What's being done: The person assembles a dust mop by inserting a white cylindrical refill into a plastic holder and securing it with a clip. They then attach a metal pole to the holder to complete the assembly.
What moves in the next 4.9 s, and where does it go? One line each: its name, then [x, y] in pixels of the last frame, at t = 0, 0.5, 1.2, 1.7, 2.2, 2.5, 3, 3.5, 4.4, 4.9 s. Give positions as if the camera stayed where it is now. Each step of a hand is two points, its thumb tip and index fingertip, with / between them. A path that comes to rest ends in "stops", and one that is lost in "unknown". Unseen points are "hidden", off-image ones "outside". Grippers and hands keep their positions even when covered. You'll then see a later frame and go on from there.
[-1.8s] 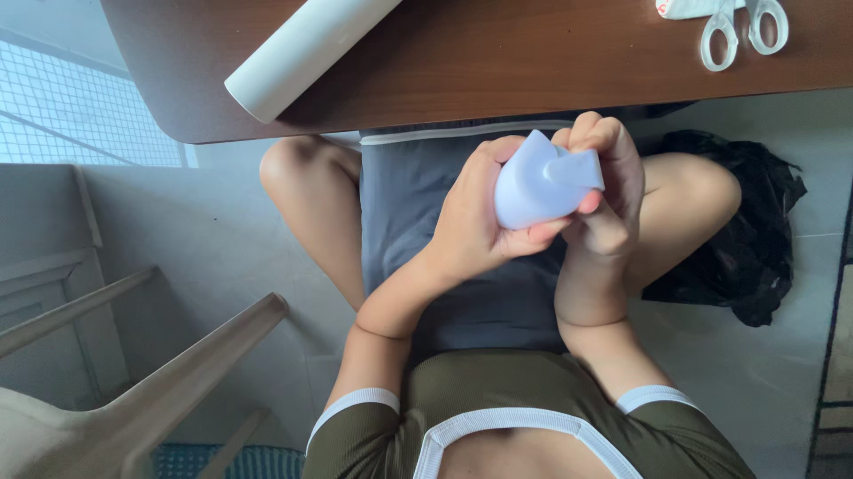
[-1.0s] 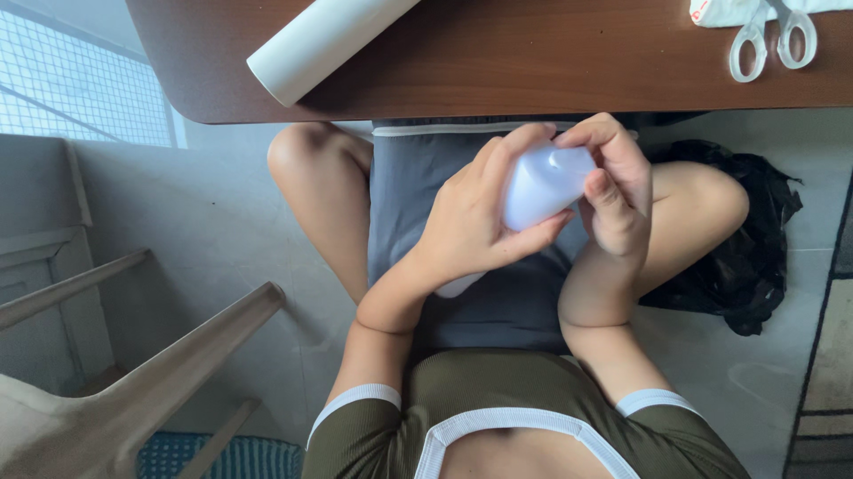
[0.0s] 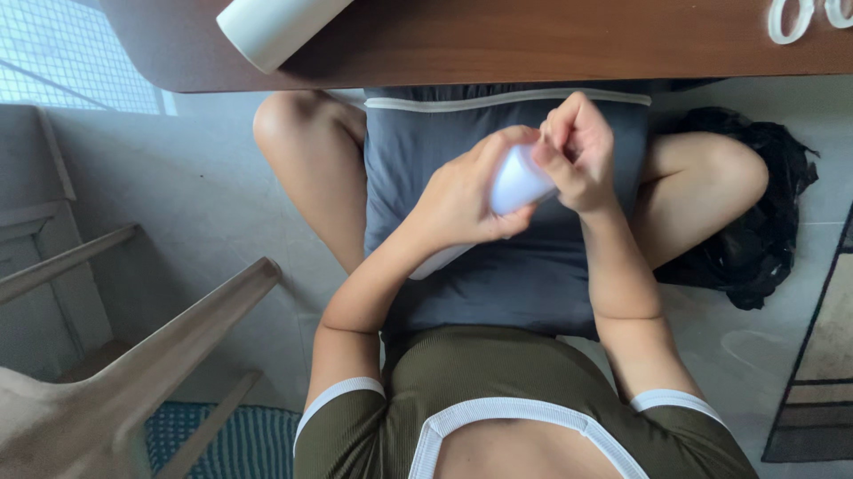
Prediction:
translucent plastic roller cover: [505, 192] [492, 194] [482, 201] [504, 197] [484, 194] [438, 219] [424, 216] [422, 216] [416, 223] [415, 232]
mop head holder with white roll: [536, 160] [528, 161] [530, 167] [546, 169] [525, 164] [468, 219] [460, 209] [459, 212] [453, 217] [456, 224]
left hand: [530, 209]/[527, 134] [519, 210]/[512, 141] [513, 225]/[516, 148] [546, 220]/[505, 153] [523, 219]/[494, 172] [498, 183]/[489, 142] [471, 172]/[475, 128] [462, 176]/[474, 138] [451, 191]/[471, 153] [451, 208]/[468, 159]
right hand: [535, 148]/[562, 138] [533, 127]/[576, 117] [534, 135]/[573, 120] [570, 131]/[588, 134] [548, 118]/[563, 119] [550, 130]/[543, 111] [494, 141]/[487, 122] [495, 135]/[484, 124] [494, 152]/[488, 142] [499, 169]/[495, 158]

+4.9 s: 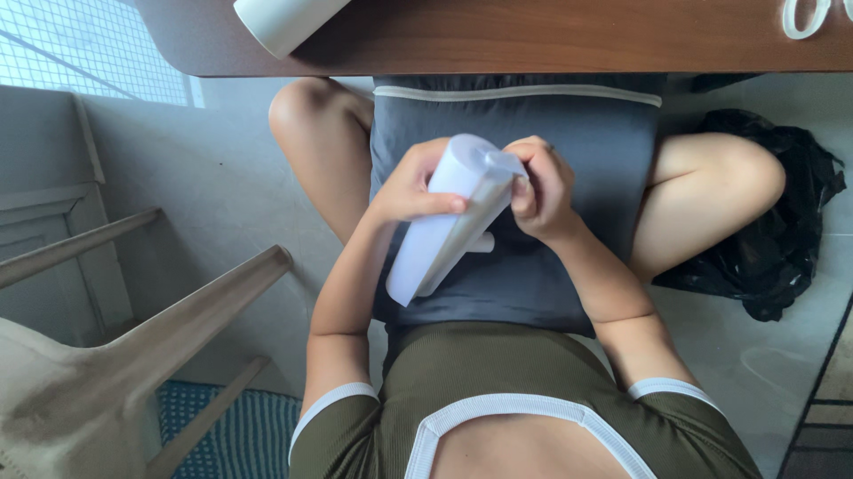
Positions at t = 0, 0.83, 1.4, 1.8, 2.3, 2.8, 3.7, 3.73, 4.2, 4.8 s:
translucent plastic roller cover: [426, 229] [422, 198] [432, 193] [480, 168] [501, 199] [514, 237] stops
mop head holder with white roll: [467, 224] [501, 206] [584, 169] [658, 155] [668, 141] [612, 155] [467, 121] [467, 121] [481, 117] [505, 121]
left hand: [463, 208]/[482, 160] [443, 147]/[438, 112] [448, 148]/[430, 87] [440, 112]/[472, 74] [383, 180]/[458, 135] [452, 208]/[451, 142] [473, 151]/[465, 94] [473, 150]/[466, 94] [489, 142]/[476, 89] [485, 160]/[496, 106]
right hand: [513, 171]/[509, 160] [585, 153]/[549, 144] [710, 125]/[661, 108] [816, 151]/[749, 97] [817, 165]/[801, 102] [770, 128]/[737, 57] [536, 191]/[532, 165] [537, 188]/[534, 163] [525, 170]/[536, 152] [570, 140]/[553, 147]

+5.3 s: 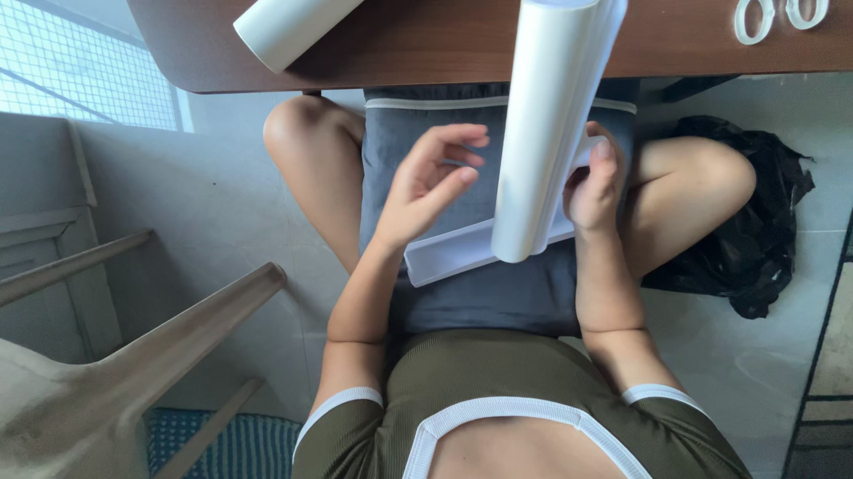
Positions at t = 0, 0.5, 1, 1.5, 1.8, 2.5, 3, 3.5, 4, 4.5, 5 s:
mop head holder with white roll: [549, 128] [504, 140] [504, 146] [513, 144] [535, 132] [599, 209] [604, 219] [606, 222] [605, 218] [603, 212] [602, 207]
left hand: [472, 175]/[477, 132] [503, 189]/[509, 151] [504, 205]/[508, 155] [510, 206]/[498, 139] [522, 208]/[494, 144] [537, 226]/[499, 174] [533, 243]/[510, 193] [536, 247]/[511, 201] [537, 245]/[513, 200] [537, 242]/[513, 196] [534, 237]/[511, 194]
right hand: [609, 144]/[567, 148] [568, 161]/[543, 160] [573, 160]/[542, 154] [563, 139]/[517, 131] [540, 169]/[533, 145] [624, 242]/[597, 158] [625, 272]/[623, 168] [616, 258]/[609, 185] [658, 267]/[624, 168] [678, 246]/[615, 167] [665, 240]/[613, 164]

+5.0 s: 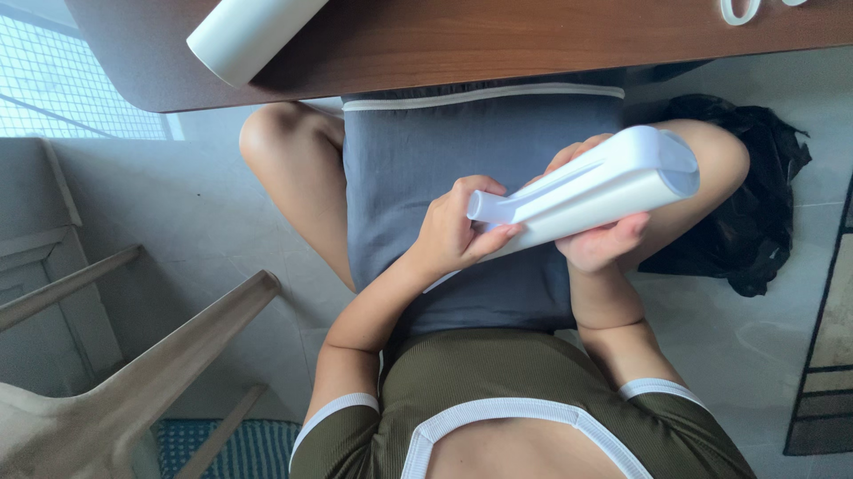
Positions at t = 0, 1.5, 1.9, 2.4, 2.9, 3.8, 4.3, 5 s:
mop head holder with white roll: [584, 194] [571, 182] [569, 179] [579, 191] [577, 191] [576, 218] [565, 242] [552, 230]
left hand: [518, 230]/[493, 187] [504, 217]/[482, 190] [504, 217]/[480, 188] [509, 226]/[487, 193] [510, 226]/[487, 193] [503, 226]/[484, 187] [497, 234]/[484, 189] [554, 277]/[551, 258]
right hand: [648, 225]/[592, 149] [583, 224]/[609, 137] [590, 214]/[608, 141] [600, 238]/[599, 159] [603, 231]/[595, 147] [563, 257]/[603, 176] [529, 280]/[546, 204] [549, 261]/[576, 195]

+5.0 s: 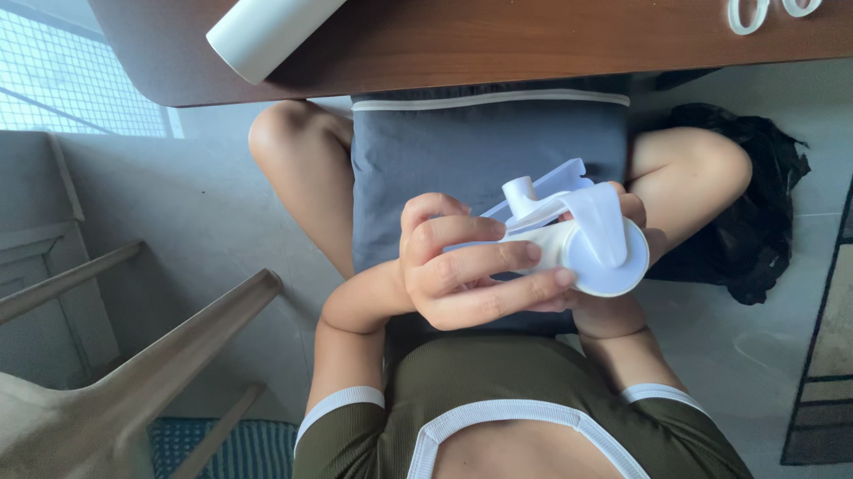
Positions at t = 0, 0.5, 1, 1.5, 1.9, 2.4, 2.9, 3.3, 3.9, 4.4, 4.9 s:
mop head holder with white roll: [568, 242] [565, 250] [560, 255] [558, 251] [560, 254] [560, 254] [560, 251] [560, 245] [580, 226] [580, 217] [547, 126]
left hand: [572, 292]/[574, 274] [557, 282]/[562, 281] [560, 284]/[557, 290] [561, 283]/[553, 286] [560, 290]/[552, 288] [560, 299]/[552, 274] [567, 302]/[548, 268] [557, 294]/[532, 251] [563, 221]/[567, 161] [561, 220]/[545, 135] [545, 128]/[557, 50]
right hand: [559, 272]/[589, 206] [550, 256]/[580, 219] [540, 245]/[567, 234] [545, 237]/[571, 242] [540, 236]/[568, 238] [548, 231]/[577, 230] [539, 240]/[578, 213] [538, 251]/[581, 199] [626, 249]/[580, 174] [599, 243]/[625, 152] [602, 149]/[610, 100]

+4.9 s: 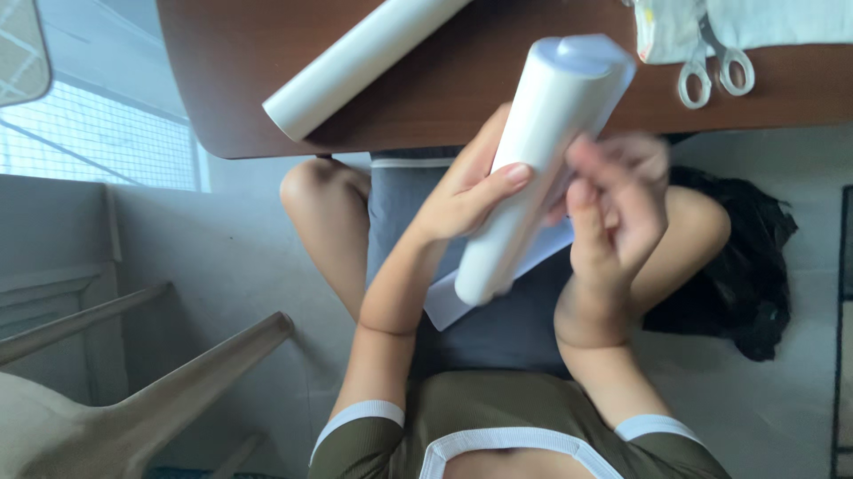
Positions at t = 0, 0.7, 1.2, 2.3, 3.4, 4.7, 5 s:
mop head holder with white roll: [533, 170] [541, 186] [549, 169] [572, 164] [574, 169] [571, 176] [569, 191]
left hand: [529, 172]/[541, 108] [505, 162]/[536, 116] [515, 162]/[526, 115] [523, 189]/[534, 109] [564, 227]/[548, 156] [566, 209]/[547, 134] [563, 211]/[552, 144]
right hand: [576, 190]/[582, 150] [568, 188]/[619, 159] [570, 184]/[617, 157] [603, 175]/[646, 142] [583, 191]/[630, 132] [618, 213]/[661, 178] [607, 231]/[620, 221]

